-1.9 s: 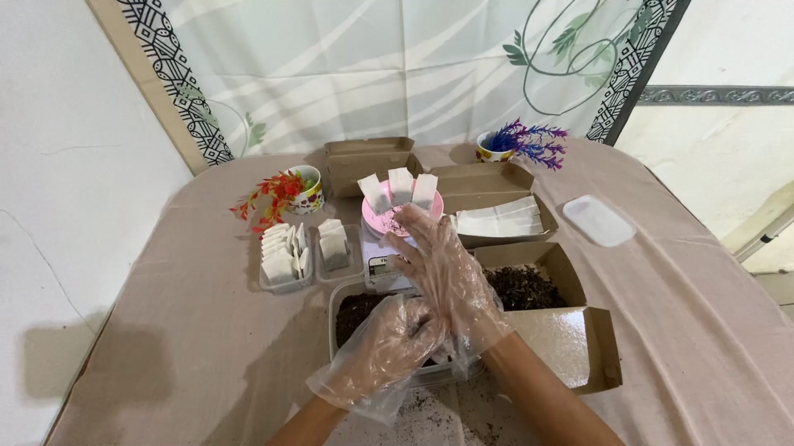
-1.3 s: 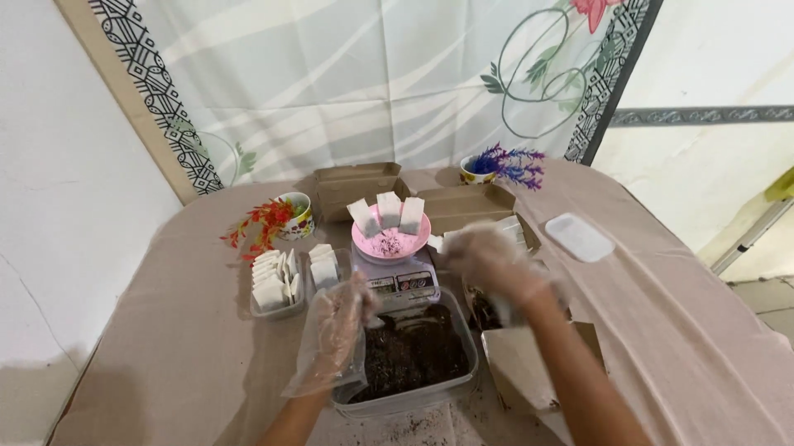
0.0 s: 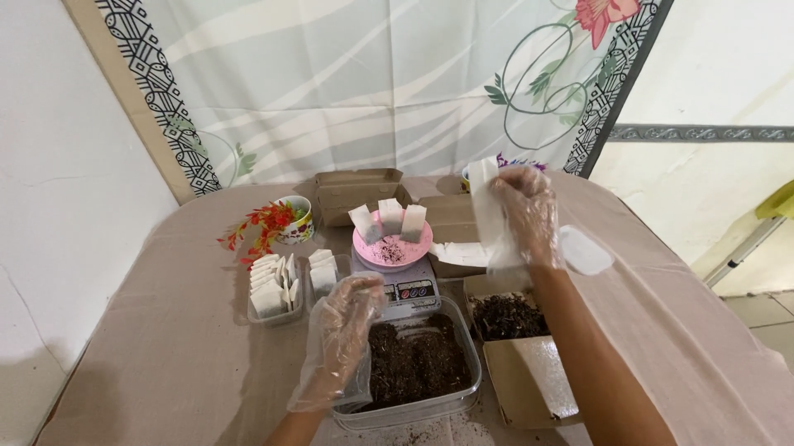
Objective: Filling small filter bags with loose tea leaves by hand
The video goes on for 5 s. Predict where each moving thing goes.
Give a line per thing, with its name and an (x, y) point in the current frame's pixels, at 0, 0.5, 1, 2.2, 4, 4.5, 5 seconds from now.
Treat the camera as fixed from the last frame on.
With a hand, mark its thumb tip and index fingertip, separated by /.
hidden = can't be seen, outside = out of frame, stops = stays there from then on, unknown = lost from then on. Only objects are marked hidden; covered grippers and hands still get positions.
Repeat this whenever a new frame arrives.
white filter tea bag: (488, 208) (395, 305) (385, 314) (383, 294) (394, 305) (397, 305) (390, 309)
left hand: (377, 294)/(381, 280) (383, 292)/(382, 292) (361, 289)/(358, 291) (366, 301)/(350, 308) (346, 303)/(384, 297) (354, 305)/(381, 305) (390, 300)/(392, 312)
right hand: (495, 186)/(493, 181) (390, 290)/(395, 295) (400, 336)/(413, 334) (388, 305)/(388, 298) (394, 309)/(402, 305) (399, 299)/(404, 302) (397, 303)/(402, 292)

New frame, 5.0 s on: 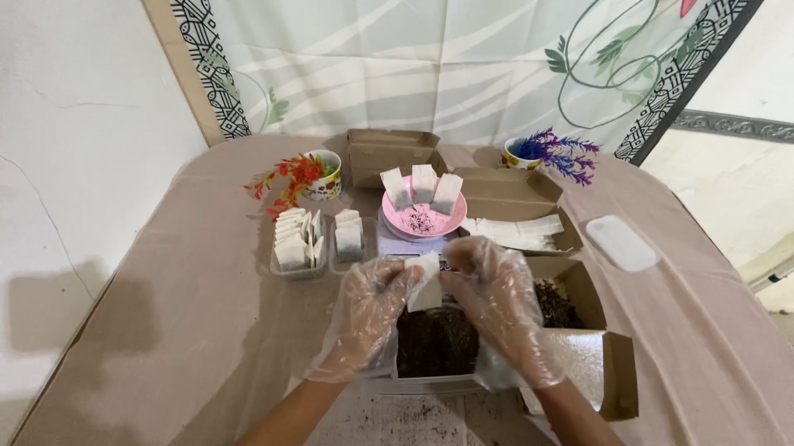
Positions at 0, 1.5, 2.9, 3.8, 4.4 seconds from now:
white filter tea bag: (423, 281) (421, 262) (427, 260) (430, 282) (430, 278)
left hand: (424, 272)/(423, 285) (428, 285)/(431, 269) (425, 284)/(426, 278) (417, 282)/(422, 269) (421, 283)/(422, 279)
right hand: (433, 277)/(439, 266) (435, 281)/(428, 276) (429, 282)/(428, 279) (465, 273)/(459, 282) (443, 282)/(447, 274)

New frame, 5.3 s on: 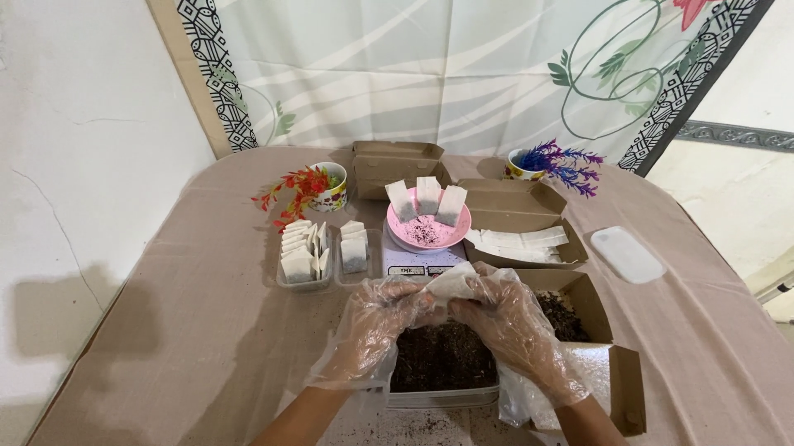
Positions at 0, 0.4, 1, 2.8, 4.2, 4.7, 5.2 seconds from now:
white filter tea bag: (449, 284) (449, 285) (440, 285) (418, 295) (429, 312) (424, 297) (421, 295)
left hand: (427, 303)/(429, 291) (433, 307)/(437, 289) (415, 299)/(426, 288) (383, 298)/(395, 294) (412, 326)/(421, 325) (407, 296)/(416, 299) (406, 296)/(411, 295)
right hand: (452, 303)/(456, 303) (450, 301)/(457, 294) (438, 303)/(441, 291) (457, 344)/(442, 332) (460, 304)/(446, 301) (455, 353)/(441, 327) (449, 342)/(438, 339)

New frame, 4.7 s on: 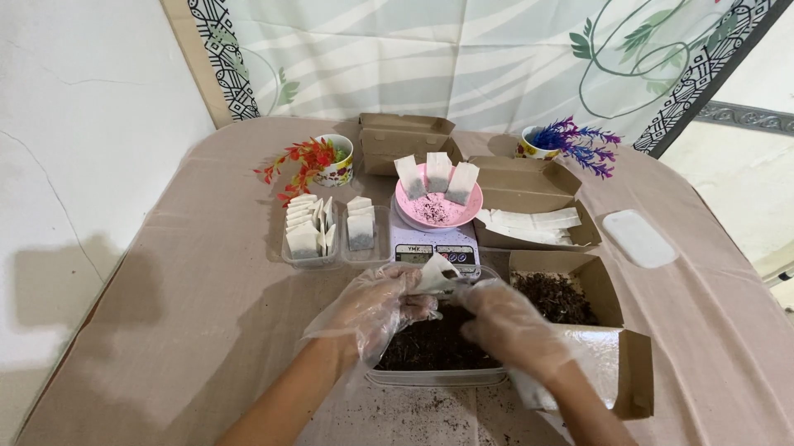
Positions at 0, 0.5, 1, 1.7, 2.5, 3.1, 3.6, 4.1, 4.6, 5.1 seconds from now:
left hand: (417, 274)/(426, 278) (416, 274)/(420, 273) (427, 285)/(431, 283) (405, 298)/(433, 284) (426, 287)/(423, 274) (430, 283)/(425, 275) (424, 279)/(420, 267) (421, 282)/(430, 271) (436, 281)/(423, 272) (427, 276)/(415, 277)
right hand: (465, 332)/(450, 307) (459, 321)/(448, 319) (462, 288)/(457, 279) (460, 282)/(459, 282) (467, 303)/(452, 297) (454, 301)/(446, 294) (440, 278)/(443, 286) (432, 284)/(436, 271) (433, 271)/(437, 269) (450, 269)/(446, 266)

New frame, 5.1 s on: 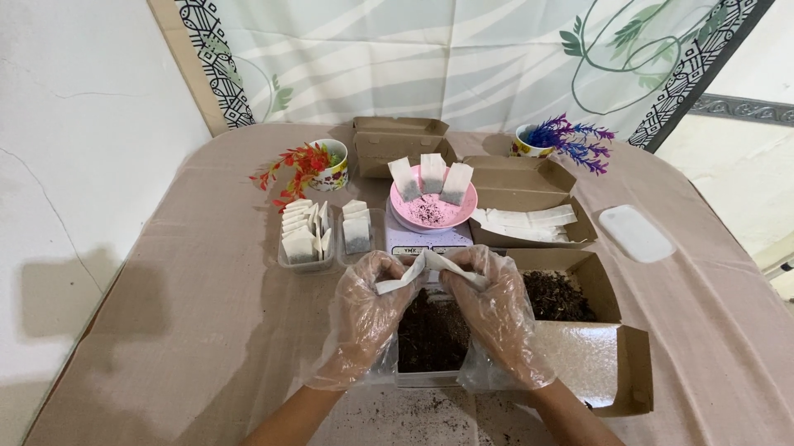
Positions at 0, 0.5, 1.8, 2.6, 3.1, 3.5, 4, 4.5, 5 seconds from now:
white filter tea bag: (428, 266) (451, 275) (432, 278) (455, 192) stops
white filled tea bag: (403, 178) (403, 178) (403, 178) (403, 178) (400, 180) (399, 170) (415, 268) (417, 274) (419, 286)
left hand: (422, 276)/(410, 278) (437, 303)/(436, 278) (441, 311)/(437, 310) (428, 296)/(427, 300) (425, 301)/(427, 296) (423, 292)/(418, 262) (421, 285)/(428, 286) (417, 270)/(421, 259) (416, 266)/(411, 276)
right hand: (444, 269)/(441, 266) (441, 261)/(445, 257) (444, 261)/(441, 267) (449, 170)/(462, 154) (408, 166)/(407, 167) (420, 161)/(421, 169) (419, 261)/(417, 261) (423, 263)/(419, 257) (430, 264)/(428, 260)

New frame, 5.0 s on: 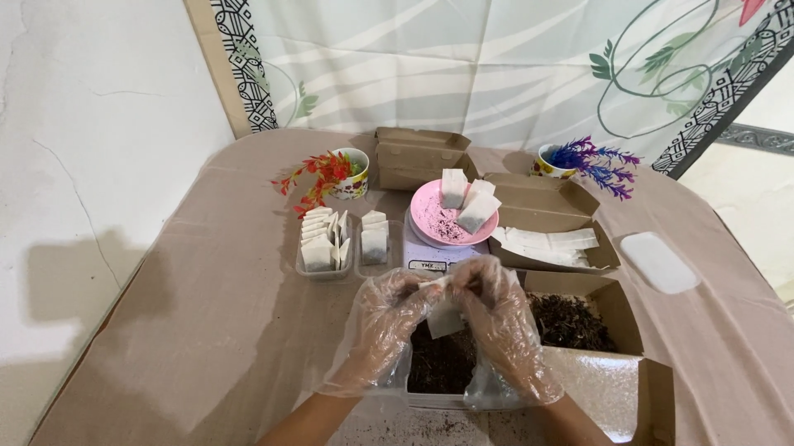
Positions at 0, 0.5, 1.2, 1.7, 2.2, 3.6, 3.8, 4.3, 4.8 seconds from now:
white filled tea bag: (443, 310) (447, 310) (454, 310) (448, 307) (451, 301) (413, 254) (382, 249) (369, 251) (369, 251)
left hand: (440, 289)/(434, 297) (441, 293)/(443, 293) (443, 295)/(447, 281) (447, 296)/(447, 285) (447, 300)/(444, 281) (459, 336)/(460, 346) (456, 350)/(460, 356) (448, 341)/(451, 346) (444, 330)/(444, 341)
right hand: (454, 286)/(452, 283) (455, 287)/(449, 277) (460, 289)/(457, 284) (457, 291)/(452, 285) (455, 294)/(450, 282) (414, 244)/(413, 256) (388, 238)/(391, 241) (373, 226)/(377, 231) (454, 180)/(462, 170)

